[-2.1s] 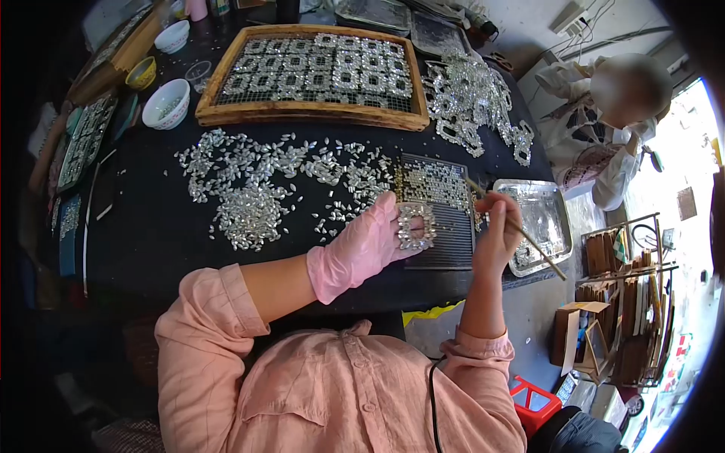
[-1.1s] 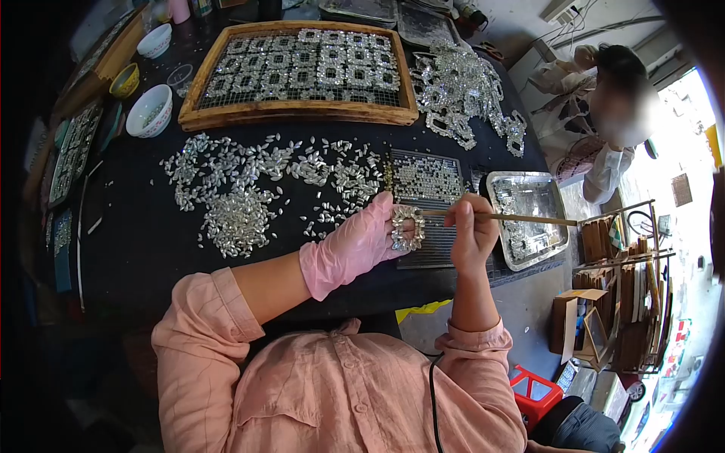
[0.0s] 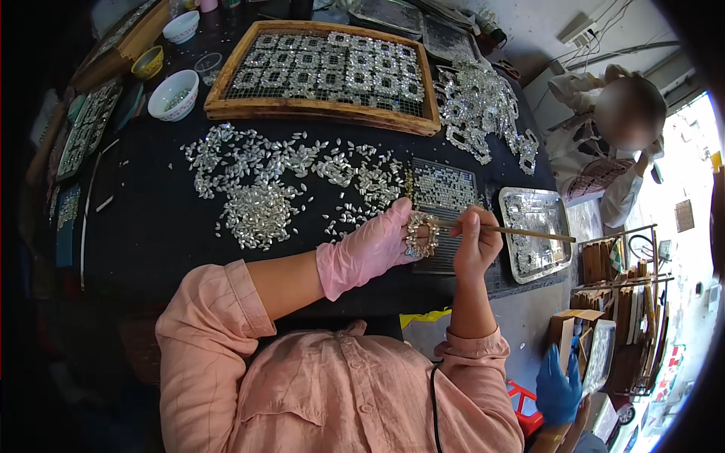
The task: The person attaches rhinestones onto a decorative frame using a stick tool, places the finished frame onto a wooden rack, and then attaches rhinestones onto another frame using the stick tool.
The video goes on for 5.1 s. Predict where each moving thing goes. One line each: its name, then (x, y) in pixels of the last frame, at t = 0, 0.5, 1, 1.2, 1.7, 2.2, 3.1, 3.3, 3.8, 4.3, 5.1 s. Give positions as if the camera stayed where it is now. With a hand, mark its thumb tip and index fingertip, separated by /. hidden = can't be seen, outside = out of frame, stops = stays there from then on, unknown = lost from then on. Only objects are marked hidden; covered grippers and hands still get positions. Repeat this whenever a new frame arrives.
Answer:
square rhinestone decorative frame: (421, 234) (335, 171) (345, 192) (342, 189) (343, 187) (341, 187) stops
thin wooden stick tool: (501, 230) (448, 140) (436, 149) (439, 154) (420, 194) (417, 197) (437, 165) (434, 166) (438, 173) (420, 191) (438, 161)
left hand: (406, 196)/(434, 218) (309, 142)/(345, 156) (315, 158)/(349, 172) (313, 155)/(347, 169) (311, 155)/(343, 170) (311, 155)/(346, 172) (307, 152)/(342, 164) stops
right hand: (472, 214)/(463, 222) (416, 140)/(413, 155) (397, 149)/(402, 165) (402, 152)/(405, 165) (373, 190)/(379, 194) (368, 193)/(374, 196) (395, 163)/(397, 173) (396, 161)/(398, 172) (396, 169)/(398, 178) (369, 182)/(381, 185) (404, 152)/(404, 162)

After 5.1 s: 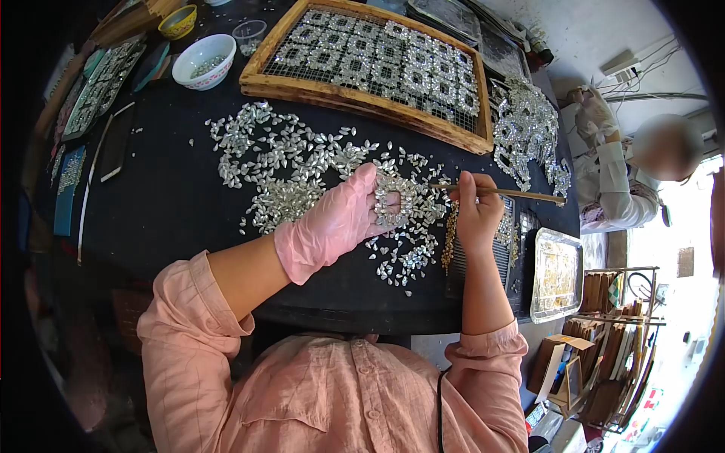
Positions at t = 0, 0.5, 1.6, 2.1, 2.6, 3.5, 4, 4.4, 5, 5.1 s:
square rhinestone decorative frame: (393, 202) (393, 204) (400, 222) (397, 214) (397, 212) (396, 211) (373, 173) (327, 152) (342, 173) (343, 176)
thin wooden stick tool: (496, 191) (492, 190) (487, 197) (500, 191) (498, 191) (467, 255) (507, 198) (468, 153) (461, 164) (461, 166)
left hand: (369, 161)/(398, 176) (371, 164)/(401, 181) (385, 175)/(412, 209) (381, 172)/(407, 197) (379, 170)/(404, 194) (375, 168)/(401, 192) (340, 131)/(376, 152) (296, 114)/(329, 128) (316, 135)/(344, 150) (316, 137)/(346, 152)
right hand: (464, 174)/(460, 184) (457, 173)/(456, 184) (468, 186)/(451, 196) (477, 175)/(467, 186) (472, 176)/(463, 186) (414, 223)/(424, 225) (489, 177)/(474, 183) (429, 145)/(422, 154) (422, 154)/(418, 165) (426, 154)/(419, 166)

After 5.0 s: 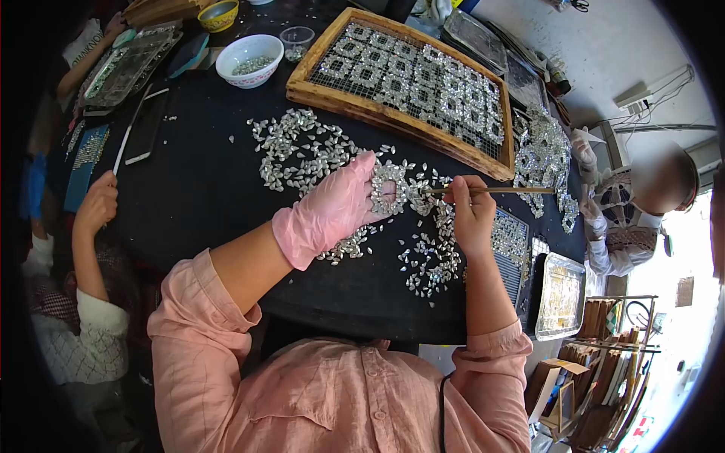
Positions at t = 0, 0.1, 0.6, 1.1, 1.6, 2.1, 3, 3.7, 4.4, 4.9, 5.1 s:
square rhinestone decorative frame: (389, 189) (389, 192) (394, 199) (392, 198) (392, 198) (394, 203) (389, 196) stops
thin wooden stick tool: (491, 190) (492, 192) (493, 196) (487, 195) (486, 196) (488, 212) (494, 192) (482, 230) (484, 226) (480, 239) (477, 245)
left hand: (368, 151)/(390, 168) (369, 153)/(392, 170) (378, 159)/(404, 180) (373, 158)/(400, 177) (374, 158)/(401, 178) (378, 159)/(406, 184) (371, 158)/(398, 178) stops
right hand: (458, 179)/(452, 188) (462, 179)/(454, 189) (468, 181)/(457, 188) (455, 180)/(448, 188) (454, 182)/(448, 186) (453, 194)/(447, 198) (461, 183)/(455, 194) (434, 213)/(442, 220) (440, 210)/(444, 220) (434, 217)/(442, 223) (425, 223)/(437, 224)

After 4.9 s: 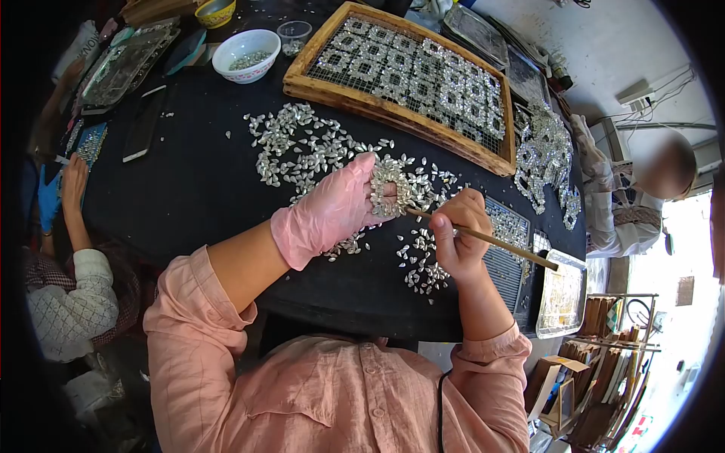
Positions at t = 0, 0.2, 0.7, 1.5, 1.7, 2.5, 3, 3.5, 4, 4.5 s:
square rhinestone decorative frame: (389, 190) (390, 190) (388, 183) (392, 184) (383, 177) (376, 180) (386, 186) (387, 188) (390, 196) (380, 184)
thin wooden stick tool: (480, 236) (477, 241) (433, 223) (426, 223) (479, 205) (478, 196) (470, 231) (467, 230) (470, 194) (496, 190)
left hand: (367, 154)/(398, 174) (368, 153)/(398, 173) (363, 144)/(390, 161) (364, 148)/(392, 166) (356, 142)/(385, 154) (357, 147)/(378, 157) (364, 154)/(394, 168) (366, 156)/(395, 171) (374, 158)/(401, 173) (362, 149)/(386, 159)
right hand: (432, 212)/(441, 219) (424, 218)/(436, 220) (421, 203)/(431, 197) (413, 204)/(427, 199) (470, 185)/(458, 180) (444, 185)/(439, 193) (420, 213)/(422, 218) (416, 214)/(418, 218) (446, 184)/(431, 197) (464, 177)/(457, 194)

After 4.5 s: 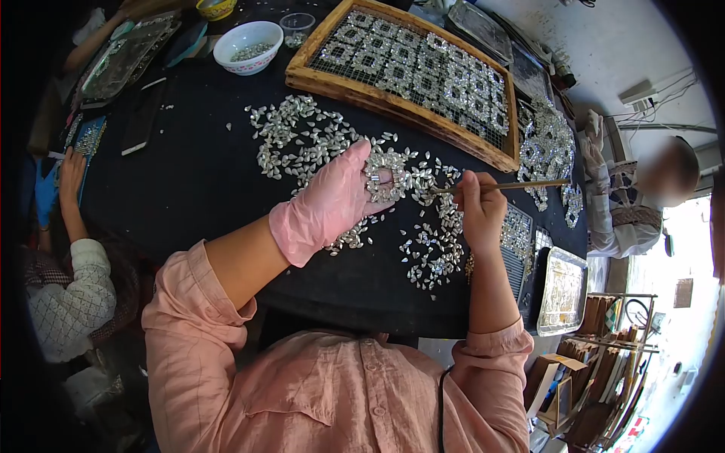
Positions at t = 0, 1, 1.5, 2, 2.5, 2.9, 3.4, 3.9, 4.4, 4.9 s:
square rhinestone decorative frame: (384, 177) (408, 221) (408, 225) (408, 226) (409, 225) (357, 164) (264, 122) (249, 120) (252, 124) (281, 123)
thin wooden stick tool: (501, 186) (496, 210) (492, 214) (492, 205) (490, 190) (504, 182) (401, 130) (396, 114) (396, 100) (410, 108)
left hand: (366, 141)/(390, 152) (396, 166)/(424, 206) (397, 168)/(425, 205) (398, 170)/(427, 207) (397, 168)/(422, 208) (328, 115)/(365, 140) (230, 101)/(263, 101) (215, 106)/(249, 99) (223, 105)/(251, 102) (250, 100)/(285, 101)
right hand: (468, 172)/(461, 189) (460, 194)/(450, 204) (453, 198)/(445, 207) (460, 191)/(450, 201) (473, 175)/(455, 188) (482, 164)/(468, 166) (349, 137)/(349, 136) (342, 132)/(342, 131) (352, 105)/(350, 108) (366, 116)/(367, 123)

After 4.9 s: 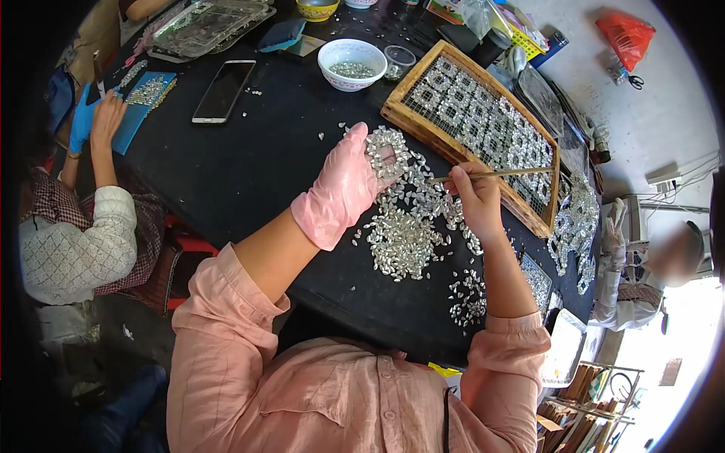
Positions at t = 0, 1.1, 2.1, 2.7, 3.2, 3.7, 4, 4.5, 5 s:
square rhinestone decorative frame: (385, 154) (409, 178) (403, 172) (378, 150) (392, 164) (395, 167) (395, 166) (398, 172) (372, 145)
thin wooden stick tool: (492, 173) (496, 201) (496, 189) (486, 166) (491, 191) (475, 186) (469, 190) (471, 141) (480, 162)
left hand: (365, 124)/(390, 134) (386, 136)/(414, 156) (379, 133)/(407, 150) (353, 118)/(382, 130) (371, 126)/(394, 141) (375, 128)/(389, 146) (376, 128)/(390, 146) (378, 130)/(403, 147) (341, 116)/(375, 124)
right hand: (455, 170)/(451, 174) (449, 172)/(458, 172) (453, 167)/(461, 167) (448, 159)/(444, 167) (430, 182)/(442, 181) (413, 184)/(428, 185) (408, 186)/(425, 186) (438, 142)/(438, 161) (442, 162)/(439, 172)

